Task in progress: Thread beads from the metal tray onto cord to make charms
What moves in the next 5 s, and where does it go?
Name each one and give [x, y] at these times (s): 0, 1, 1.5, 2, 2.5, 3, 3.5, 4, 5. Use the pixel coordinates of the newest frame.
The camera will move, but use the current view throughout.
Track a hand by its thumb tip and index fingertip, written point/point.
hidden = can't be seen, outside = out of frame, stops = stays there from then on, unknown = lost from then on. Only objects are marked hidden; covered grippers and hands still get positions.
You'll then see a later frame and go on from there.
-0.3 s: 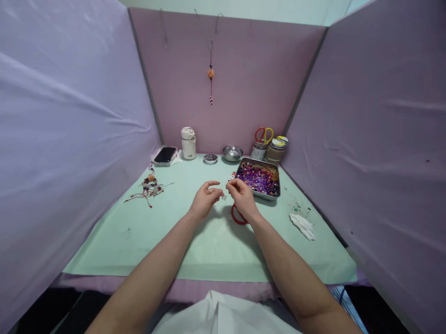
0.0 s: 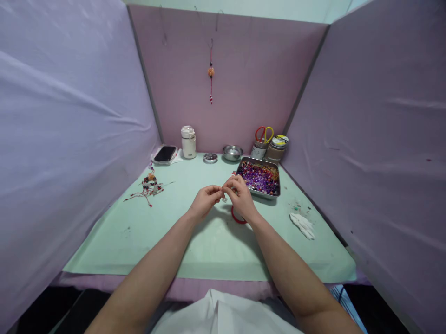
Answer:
thin cord with small beads: [224, 197] [221, 193] [219, 192] [219, 192] [222, 193] [221, 196] [222, 194] [219, 191] [226, 187]
left hand: [225, 192]/[225, 193] [222, 188]/[221, 189] [221, 188]/[217, 189] [221, 187]/[215, 187] [222, 189]/[218, 190] [222, 190]/[218, 190] [221, 189]/[216, 190] [214, 186]/[210, 183] [221, 190]/[222, 193]
right hand: [226, 187]/[224, 191] [222, 189]/[224, 193] [220, 192]/[224, 195] [220, 192]/[223, 195] [225, 189]/[223, 189] [221, 192]/[222, 195] [227, 189]/[225, 188] [225, 188]/[228, 190] [232, 183]/[235, 185]

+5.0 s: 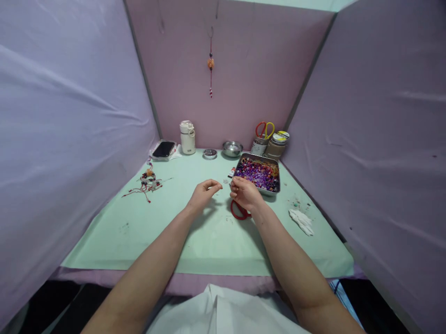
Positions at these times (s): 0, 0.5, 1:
right hand: [232, 179]/[235, 181] [227, 184]/[229, 186] [227, 184]/[226, 188]

